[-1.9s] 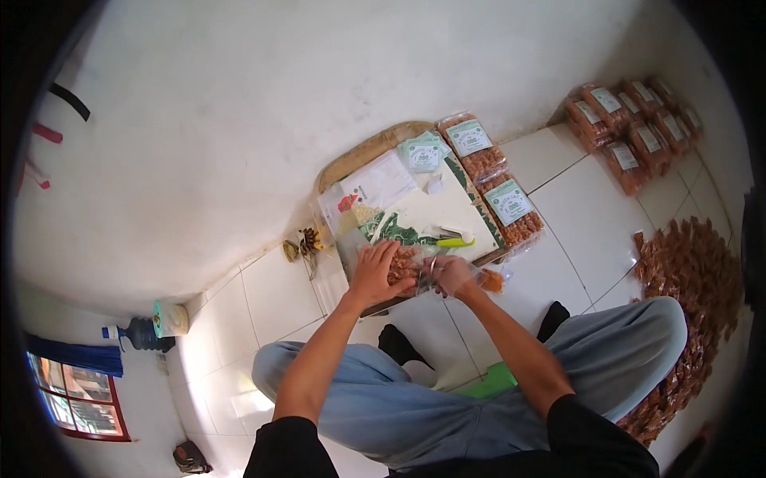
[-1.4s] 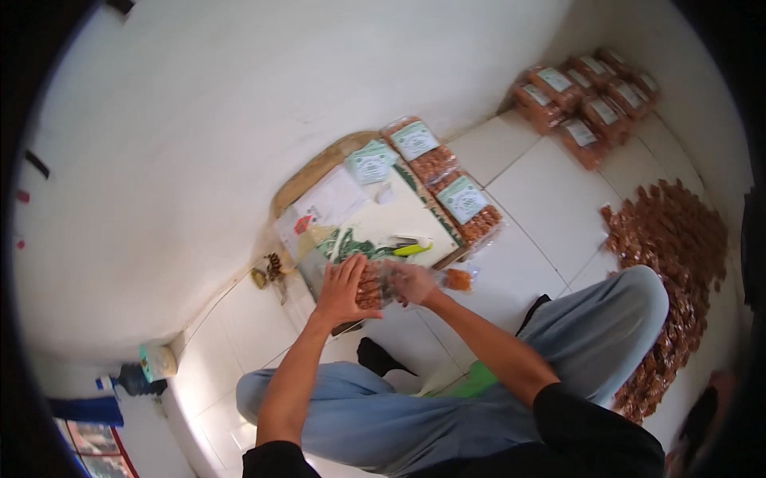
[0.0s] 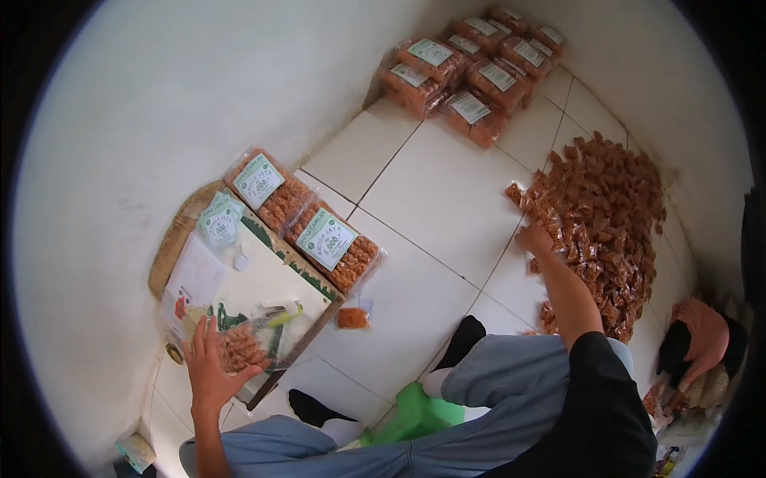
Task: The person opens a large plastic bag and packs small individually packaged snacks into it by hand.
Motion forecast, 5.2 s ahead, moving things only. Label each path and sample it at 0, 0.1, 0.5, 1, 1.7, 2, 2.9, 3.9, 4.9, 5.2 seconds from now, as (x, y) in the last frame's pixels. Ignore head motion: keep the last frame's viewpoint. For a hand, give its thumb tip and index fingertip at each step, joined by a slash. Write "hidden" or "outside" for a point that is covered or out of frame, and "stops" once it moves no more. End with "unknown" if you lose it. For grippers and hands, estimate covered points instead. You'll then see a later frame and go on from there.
handful of small snack packets: hidden (535, 247) (520, 198) (507, 226) (451, 209) (292, 297) (292, 417) (340, 407) (338, 339) (326, 344)
left hand: (259, 372)/(211, 320) (251, 363)/(203, 314) (241, 351)/(197, 305) (244, 352)/(203, 306) (246, 353)/(206, 312) (274, 388)/(234, 332) (270, 406)/(286, 406) (320, 393)/(347, 377) (275, 378)/(236, 342) (261, 378)/(229, 349)
right hand: (522, 229)/(536, 224) (521, 243)/(528, 245) (515, 196)/(524, 194) (507, 249)/(503, 214) (440, 220)/(452, 187) (283, 325)/(288, 252) (307, 416)/(285, 402) (336, 423)/(316, 400) (342, 334)/(336, 327) (329, 337)/(321, 339)

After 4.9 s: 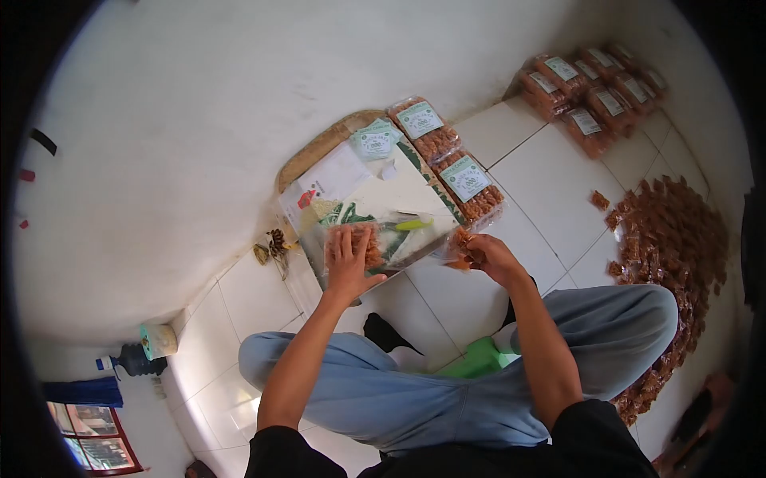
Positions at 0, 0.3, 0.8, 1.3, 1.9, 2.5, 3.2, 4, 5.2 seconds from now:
large clear plastic bag of snacks: (372, 245) (363, 248) (359, 247) (356, 248) (355, 245) (354, 248) stops
handful of small snack packets: (462, 247) (450, 249) (449, 251) (424, 255) (446, 251) (409, 252) (376, 259) (368, 271) (363, 266)
left hand: (381, 277)/(366, 228) (367, 274)/(355, 233) (359, 271)/(343, 230) (369, 278)/(341, 230) (369, 277)/(338, 229) (433, 276)/(415, 285) (414, 283)/(412, 286) (360, 291)/(330, 241) (372, 275)/(331, 235)
right hand: (470, 240)/(463, 238) (457, 241)/(446, 246) (463, 244)/(450, 244) (428, 248)/(423, 245) (451, 251)/(456, 242) (415, 258)/(415, 242) (382, 270)/(376, 244) (383, 282)/(360, 257) (377, 269)/(365, 257)

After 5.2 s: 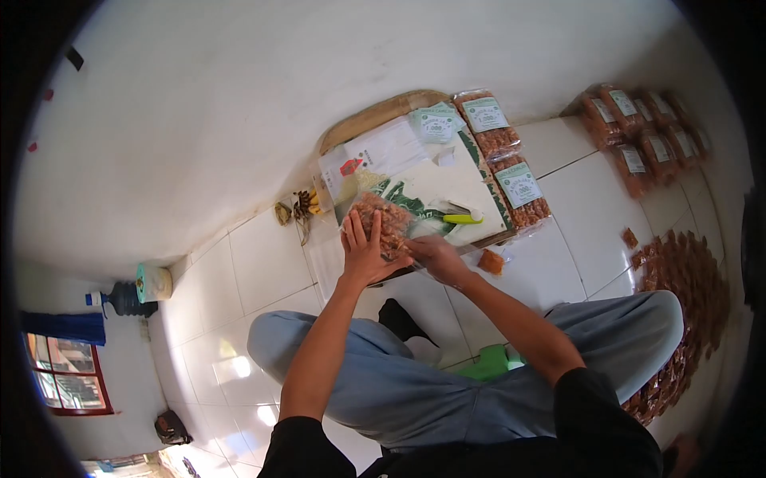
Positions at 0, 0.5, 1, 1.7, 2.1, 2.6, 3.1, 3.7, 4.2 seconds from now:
handful of small snack packets: (630, 238) (630, 238) (630, 238) (629, 239) (618, 228) (580, 181) (601, 206) (628, 306) (599, 258)
left hand: (411, 262)/(376, 211) (407, 231)/(376, 207) (402, 231)/(377, 205) (395, 231)/(372, 208) (397, 231)/(373, 206) (405, 230)/(377, 206) stops
right hand: (416, 257)/(407, 242) (425, 262)/(416, 244) (596, 274)/(600, 282) (638, 226)/(633, 234) (607, 231)/(622, 220) (585, 182)/(580, 168) (595, 198)/(595, 198) (627, 301)/(629, 304) (591, 264)/(602, 248)

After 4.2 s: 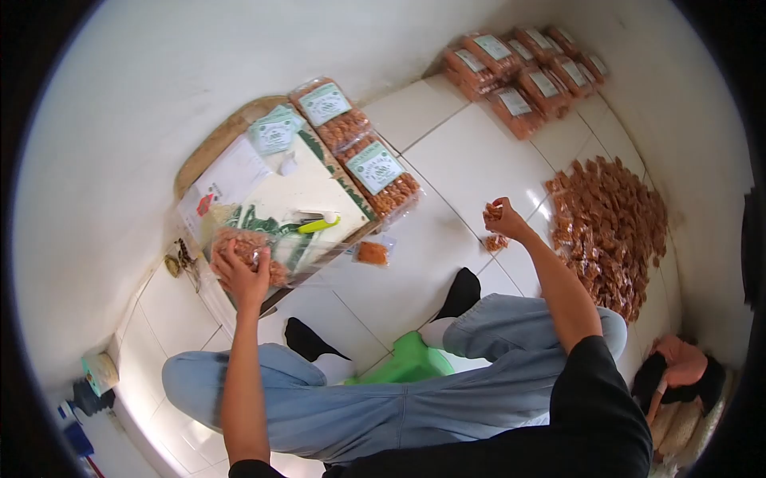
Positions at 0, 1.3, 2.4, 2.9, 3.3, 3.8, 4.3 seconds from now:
large clear plastic bag of snacks: (254, 257) (231, 273) (248, 268) (249, 263) (257, 261) (259, 257) (264, 258)
handful of small snack packets: (493, 214) (352, 327) (314, 268) (292, 263) (294, 259) (287, 258) (289, 265)
left hand: (267, 251)/(230, 239) (328, 309)/(357, 306) (330, 290)/(324, 294) (330, 294)/(324, 296) (273, 266)/(257, 252) unknown
right hand: (486, 223)/(495, 203) (357, 339)/(349, 306) (323, 269)/(324, 269) (311, 273)/(312, 248) (310, 264)/(307, 243) (297, 268)/(298, 246) (302, 279)/(291, 253)

